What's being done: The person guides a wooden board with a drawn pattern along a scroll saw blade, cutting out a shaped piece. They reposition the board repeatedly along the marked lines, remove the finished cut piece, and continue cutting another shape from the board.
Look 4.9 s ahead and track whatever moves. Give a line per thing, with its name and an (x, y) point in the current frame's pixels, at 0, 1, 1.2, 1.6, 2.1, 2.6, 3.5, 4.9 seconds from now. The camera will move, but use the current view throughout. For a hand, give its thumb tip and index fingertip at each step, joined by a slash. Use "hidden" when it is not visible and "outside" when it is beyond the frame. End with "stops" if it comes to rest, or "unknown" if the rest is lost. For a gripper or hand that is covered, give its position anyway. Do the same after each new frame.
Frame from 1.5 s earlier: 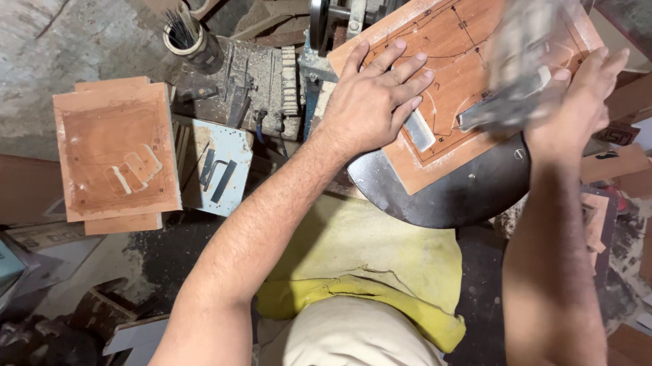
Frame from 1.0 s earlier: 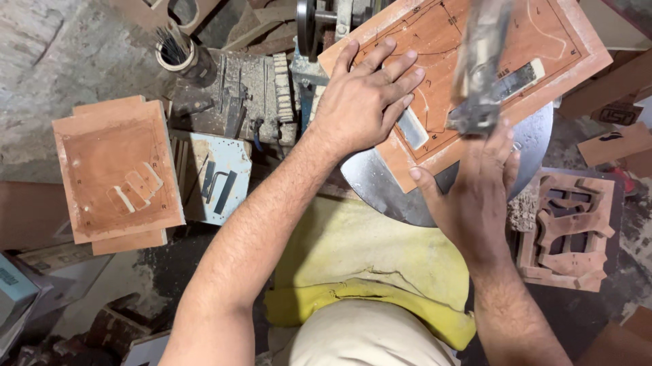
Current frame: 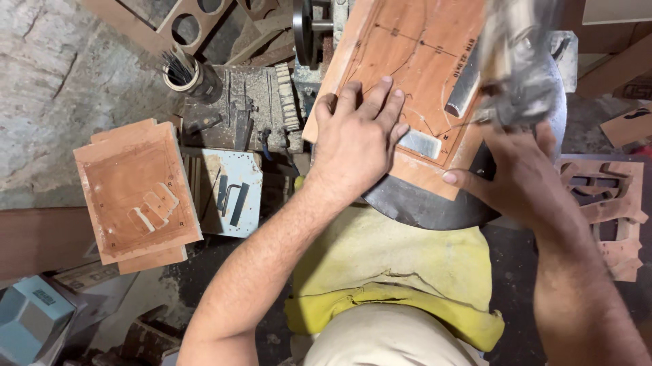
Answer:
wooden board with drawn pattern: (413, 76) (364, 112) (363, 116) (364, 119) (364, 121) (373, 119) (369, 120) (345, 104)
left hand: (403, 129)/(397, 93) (411, 149)/(422, 113) (414, 157)/(423, 116) (419, 172)/(422, 122) (421, 161)/(424, 118) (430, 128)/(448, 94) (429, 119)/(447, 90) (407, 97)/(422, 60)
right hand: (448, 186)/(460, 139) (477, 143)/(459, 128) (479, 139)/(459, 122) (485, 141)/(459, 112) (488, 137)/(464, 122) (486, 136)/(461, 112) (480, 131)/(462, 105) (448, 148)/(489, 107)

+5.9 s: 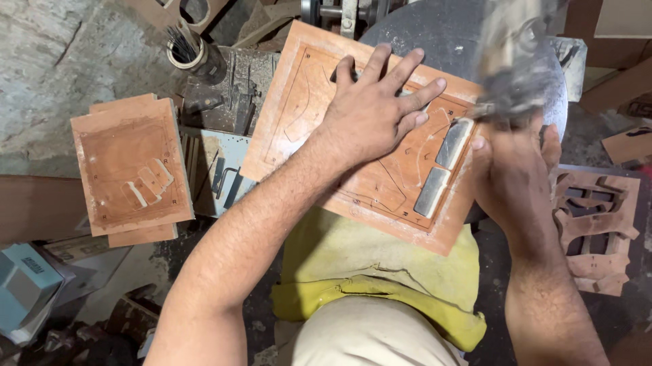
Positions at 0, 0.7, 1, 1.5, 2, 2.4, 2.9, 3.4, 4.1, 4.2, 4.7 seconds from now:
wooden board with drawn pattern: (372, 137) (392, 161) (398, 165) (410, 169) (412, 170) (412, 168) (416, 163) (416, 161) stops
left hand: (424, 117)/(440, 83) (415, 137)/(421, 92) (418, 138)/(418, 91) (421, 139)/(415, 91) (417, 141)/(410, 95) (421, 139)/(410, 92) (426, 133)/(417, 85) (431, 126)/(427, 75) (432, 128)/(429, 76) (430, 131)/(426, 78) (431, 122)/(427, 70)
right hand: (480, 140)/(482, 108) (488, 124)/(475, 108) (488, 113)/(484, 73) (480, 117)/(464, 111) (477, 98)/(463, 64) (483, 111)/(465, 108) (495, 75)/(488, 55) (504, 100)/(487, 98) (483, 98)/(487, 62) (494, 75)/(485, 56) (510, 82)/(510, 59)

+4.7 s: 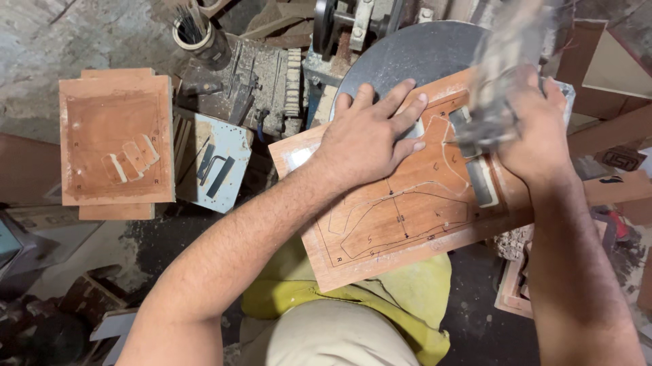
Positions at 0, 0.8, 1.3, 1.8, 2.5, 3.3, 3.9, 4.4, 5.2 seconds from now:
wooden board with drawn pattern: (399, 178) (403, 167) (402, 156) (398, 153) (409, 153) (421, 152) (398, 142) (400, 136) (400, 136)
bone-shaped wooden cutout: hidden hidden (387, 146) (387, 146) (402, 138) (131, 108) (113, 109) stops
scroll saw upper arm: (505, 69) (505, 69) (505, 69) (505, 69) (505, 69) (505, 69) (505, 69) (460, 26) (475, 37)
left hand: (416, 147)/(419, 98) (417, 137)/(421, 92) (358, 95)/(345, 34) (306, 169)/(312, 159) (367, 179)/(363, 126) (151, 112)/(120, 108) (315, 138)/(302, 97) (422, 130)/(421, 111) (426, 126)/(422, 118)
right hand: (494, 121)/(496, 99) (542, 124)/(554, 114) (410, 235)/(448, 160) (440, 204)/(454, 156) (455, 197)/(475, 162) (437, 215)/(439, 201) (389, 211)/(441, 163) (485, 11)/(467, 24) (443, 67)/(476, 69)

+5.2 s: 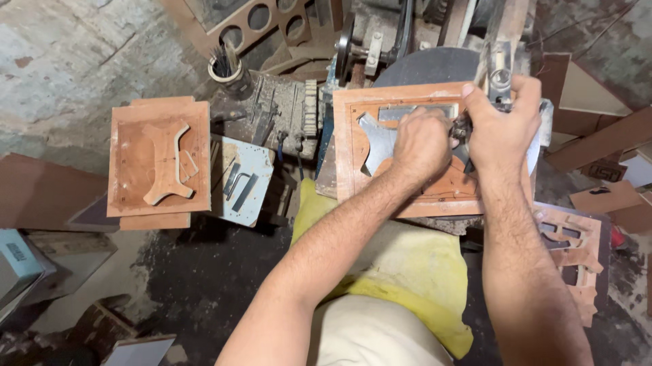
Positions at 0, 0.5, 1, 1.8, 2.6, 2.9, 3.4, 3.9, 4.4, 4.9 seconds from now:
wooden board with drawn pattern: (434, 153) (434, 153) (434, 153) (421, 159) (443, 169) (428, 148) (420, 141) (420, 135) (414, 137) (398, 141)
left hand: (454, 140)/(449, 134) (448, 142)/(450, 136) (453, 145)/(450, 138) (401, 104)/(385, 77) (359, 156)/(341, 165) (337, 138)/(323, 155) (331, 138)/(317, 158) (330, 138)/(317, 157) (327, 140)/(316, 160) (334, 142)/(310, 123)
right hand: (469, 87)/(497, 85) (474, 91)/(498, 97) (477, 92)/(497, 100) (648, 135)/(552, 75) (514, 185)/(512, 170) (498, 155)/(479, 138) (482, 149)/(461, 136) (477, 147)/(456, 131) (471, 148)/(452, 135) (517, 133)/(516, 128)

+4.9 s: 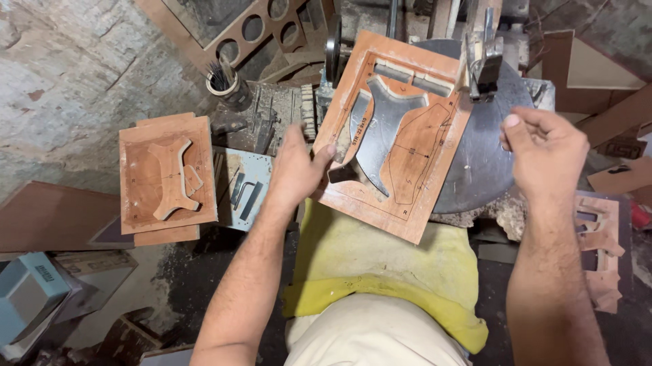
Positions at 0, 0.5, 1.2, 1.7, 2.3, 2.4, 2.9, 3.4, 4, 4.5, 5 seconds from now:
wooden board with drawn pattern: (394, 136) (391, 134) (386, 137) (386, 137) (386, 137) (386, 137) (398, 145) (395, 152) (381, 132) (383, 135) (393, 154)
scroll saw upper arm: (483, 49) (483, 49) (482, 42) (476, 50) (479, 46) (478, 54) (473, 53) (471, 78) stops
left hand: (330, 143)/(305, 126) (452, 127)/(456, 94) (455, 130)/(453, 102) (460, 131)/(454, 115) (450, 134)/(447, 107) (424, 127)/(417, 94) (337, 168)/(330, 156) (343, 185)/(317, 150) (328, 171)/(303, 139) (327, 183)/(299, 153) (342, 203)/(318, 170)
right hand: (514, 118)/(513, 113) (496, 62)/(504, 62) (456, 68)/(503, 22) (464, 76)/(497, 29) (446, 126)/(493, 106) (441, 135)/(475, 127) (458, 4)/outside (518, 134)/(528, 129) (533, 83)/(543, 59) (450, 111)/(445, 90) (459, 122)/(456, 92)

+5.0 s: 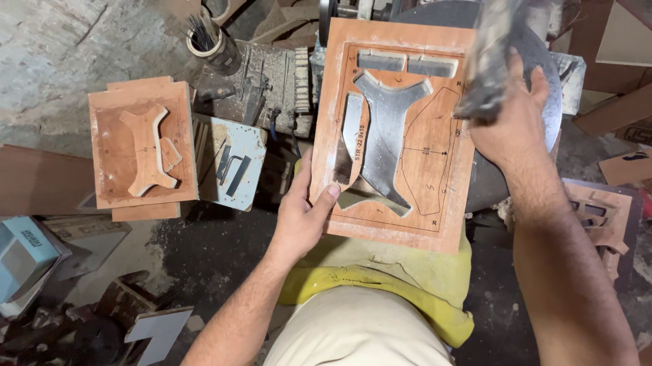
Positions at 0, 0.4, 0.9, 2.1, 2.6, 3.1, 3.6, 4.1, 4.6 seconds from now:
wooden board with drawn pattern: (395, 134) (399, 135) (401, 128) (400, 122) (400, 116) (398, 113) (401, 107) stops
left hand: (335, 188)/(311, 149) (334, 187)/(311, 148) (336, 181)/(313, 141) (333, 173)/(310, 134) (332, 165)/(310, 127) (331, 159)/(310, 119) (333, 154)/(311, 115) stops
right hand: (474, 100)/(475, 64) (479, 114)/(489, 81) (476, 97)/(487, 56) (476, 115)/(493, 71) (478, 111)/(495, 73) (474, 90)/(500, 53) (485, 97)/(488, 78) (482, 74)/(511, 38) (546, 38)/(530, 54)

